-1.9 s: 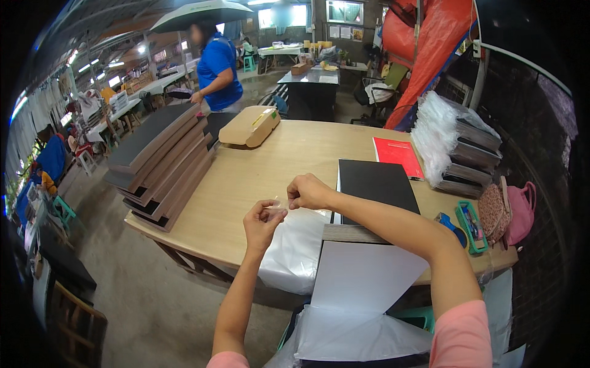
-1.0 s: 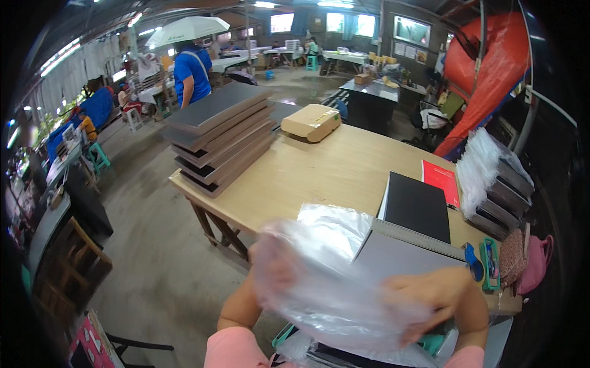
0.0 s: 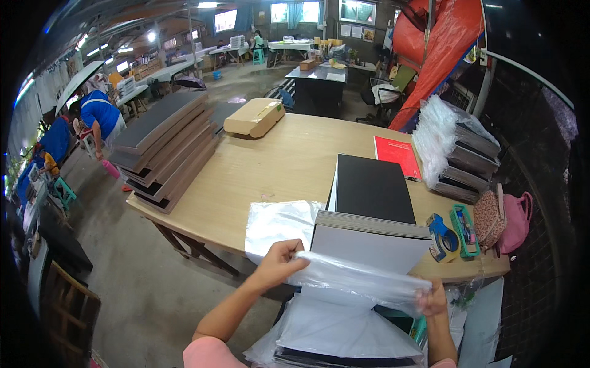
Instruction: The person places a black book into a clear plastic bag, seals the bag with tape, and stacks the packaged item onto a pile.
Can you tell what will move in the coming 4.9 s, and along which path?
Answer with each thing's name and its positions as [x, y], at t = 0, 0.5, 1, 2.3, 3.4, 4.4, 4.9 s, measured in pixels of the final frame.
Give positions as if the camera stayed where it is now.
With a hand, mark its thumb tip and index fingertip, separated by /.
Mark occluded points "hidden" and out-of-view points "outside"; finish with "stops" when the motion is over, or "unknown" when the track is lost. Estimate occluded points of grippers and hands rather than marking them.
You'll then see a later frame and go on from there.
clear plastic bag: [361, 281] [369, 286] [344, 320] [313, 322] [313, 322] hidden hidden
clear plastic bag: hidden hidden [293, 232] [292, 231] [289, 232] [375, 302] [321, 310]
black and white cover board: [364, 253] [357, 300] [346, 324] [332, 324] [332, 324] hidden hidden
left hand: [307, 263]/[312, 247] [320, 274]/[320, 273] [297, 294]/[299, 294] [284, 204]/[276, 187] [278, 195]/[283, 202] [307, 310]/[314, 316] [294, 309]/[314, 313]
right hand: [428, 299]/[430, 296] [435, 281]/[434, 280] [379, 316]/[377, 314] [293, 204]/[294, 199] [289, 194]/[291, 192] [420, 330]/[402, 327] [423, 331]/[414, 330]

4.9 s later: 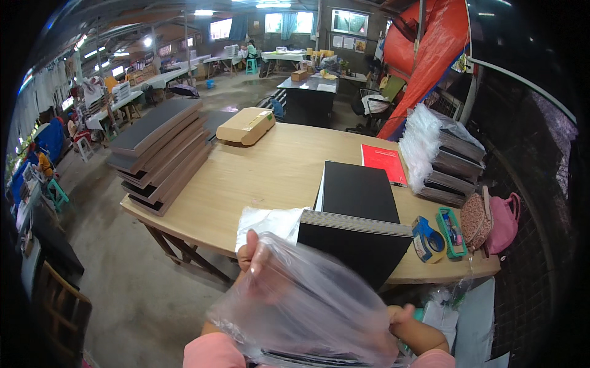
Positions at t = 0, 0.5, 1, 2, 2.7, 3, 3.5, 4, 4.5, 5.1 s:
clear plastic bag: [309, 304] [357, 267] [351, 290] [340, 318] stops
clear plastic bag: [269, 224] [269, 224] [269, 224] [264, 238] [272, 231] [271, 226] [267, 228] [276, 227] [333, 279] [355, 267]
black and white cover board: [355, 253] [355, 256] [352, 294] [341, 321] stops
left hand: [282, 299]/[302, 304] [299, 256]/[310, 233] [297, 272]/[298, 277] [280, 258]/[287, 246] [271, 187]/[268, 181] [275, 190]/[267, 176] [259, 228]/[257, 240] [211, 255]/[249, 232] [256, 247]/[284, 261] [300, 248]/[305, 232]
right hand: [410, 324]/[401, 324] [417, 258]/[416, 257] [404, 290]/[400, 294] [372, 311]/[374, 311] [283, 198]/[283, 191] [284, 186]/[284, 184] [265, 218]/[265, 218] [316, 266]/[315, 273] [402, 308]/[389, 316] [410, 269]/[412, 265]

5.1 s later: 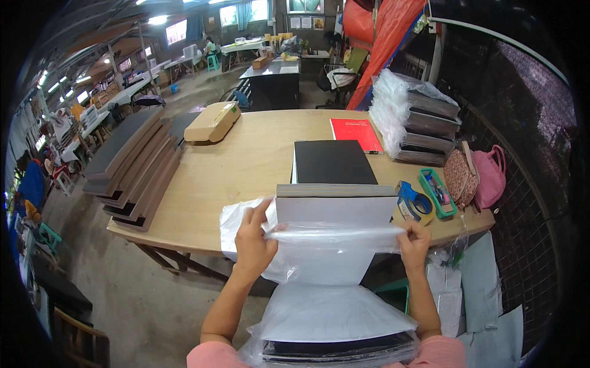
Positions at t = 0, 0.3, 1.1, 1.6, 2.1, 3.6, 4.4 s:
clear plastic bag: [334, 247] [331, 256] [332, 313] [328, 316] stops
clear plastic bag: [240, 225] [240, 225] [240, 225] [240, 225] [248, 230] [346, 278] [335, 238]
black and white cover board: [334, 235] [331, 256] [333, 316] [317, 321] stops
black and white cover board: hidden [319, 236] [319, 236] [319, 236] [319, 236] [319, 236] [330, 247]
left hand: [278, 236]/[279, 219] [266, 249]/[276, 238] [259, 275]/[255, 273] [266, 254]/[256, 231] [239, 191]/[237, 183] [280, 282]/[299, 278] [272, 248]/[283, 227]
right hand: [397, 237]/[398, 233] [401, 234]/[400, 231] [363, 286]/[363, 289] [380, 268]/[385, 260] [259, 191]/[254, 179] [407, 269]/[380, 281] [407, 221]/[404, 214]

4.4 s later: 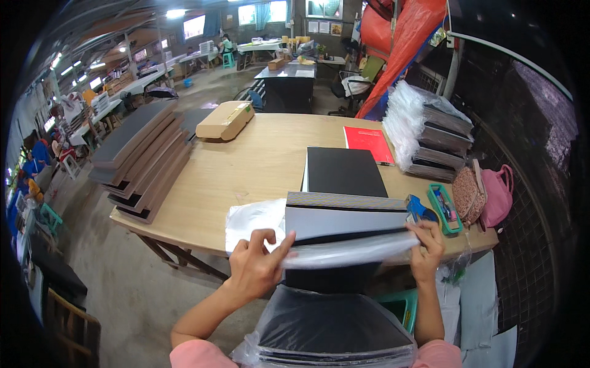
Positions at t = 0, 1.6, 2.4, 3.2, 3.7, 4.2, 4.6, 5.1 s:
clear plastic bag: [350, 251] [326, 302] [327, 311] [331, 318] stops
clear plastic bag: [255, 221] [255, 221] [255, 221] [263, 230] [258, 237] [261, 223] [261, 225] [235, 313]
black and white cover board: [341, 258] [327, 306] [329, 312] [334, 320] stops
left hand: [281, 254]/[295, 233] [294, 290]/[288, 294] [289, 283]/[284, 288] [262, 247]/[263, 236] [241, 185]/[239, 185] [258, 180]/[247, 167] [260, 185]/[263, 190] [159, 289]/[189, 300]
right hand: [417, 237]/[415, 229] [396, 291]/[384, 285] [363, 290]/[360, 285] [386, 286]/[389, 281] [302, 190]/[306, 182] [267, 180]/[267, 175] [269, 175]/[269, 170] [323, 331]/[314, 327]

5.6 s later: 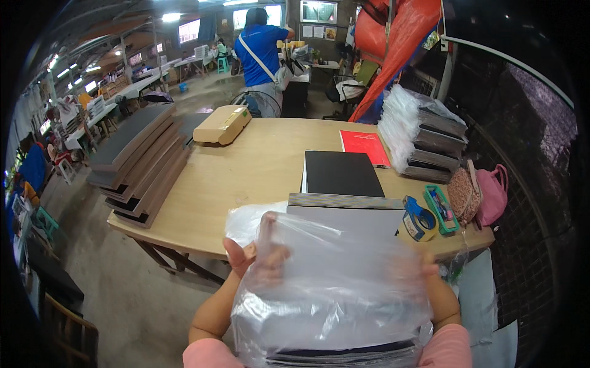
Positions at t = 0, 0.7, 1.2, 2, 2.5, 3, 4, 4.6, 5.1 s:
clear plastic bag: [332, 281] [338, 275] [342, 257] [334, 322] [331, 314] stops
clear plastic bag: [249, 221] [249, 221] [249, 221] [249, 221] [257, 241] [257, 227] [230, 290] [362, 292] [348, 244]
black and white cover board: [346, 235] [346, 235] [339, 260] [338, 323] [335, 317] stops
left hand: [222, 243]/[261, 219] [262, 233]/[273, 246] [289, 255]/[289, 248] [267, 284]/[263, 280] [257, 215]/[259, 209] [255, 195]/[250, 190] [179, 296]/[200, 301] [295, 293]/[304, 301] [291, 239]/[291, 218]
right hand: [392, 304]/[376, 305] [421, 287]/[407, 293] [409, 241]/[409, 242] [362, 297]/[362, 298] [374, 270]/[378, 264] [267, 189]/[265, 185] [302, 306]/[300, 310] [425, 270]/[412, 289] [408, 242]/[407, 235]

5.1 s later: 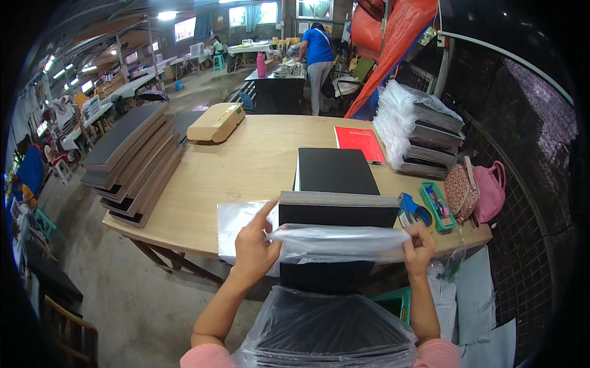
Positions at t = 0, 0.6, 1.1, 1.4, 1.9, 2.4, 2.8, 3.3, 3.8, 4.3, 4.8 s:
clear plastic bag: [339, 244] [329, 268] [330, 311] [331, 318] [321, 318] stops
clear plastic bag: [240, 225] [240, 225] [240, 225] [240, 225] [248, 239] [237, 223] [227, 223] [282, 300] [324, 303] [322, 279] [340, 241]
black and white cover board: [336, 239] [333, 275] [333, 313] [335, 320] [323, 320] stops
black and white cover board: hidden [326, 243] [326, 243] [326, 243] [326, 243] [326, 243] [326, 243] [326, 243] [326, 243] [326, 243] [331, 256]
left hand: [282, 238]/[282, 217] [280, 255]/[281, 259] [272, 290]/[273, 292] [262, 278]/[257, 271] [243, 212]/[243, 210] [240, 190]/[235, 183] [241, 241]/[250, 249] [245, 297]/[275, 298] [261, 267]/[272, 285] [232, 229]/[268, 233] [278, 242]/[279, 231]
right hand: [404, 241]/[403, 234] [401, 259]/[396, 262] [368, 299]/[367, 302] [362, 297]/[362, 298] [376, 269]/[373, 261] [256, 187]/[254, 182] [237, 207]/[238, 203] [368, 316]/[345, 316] [418, 280]/[368, 294] [421, 295]/[384, 317] [404, 226]/[405, 227]

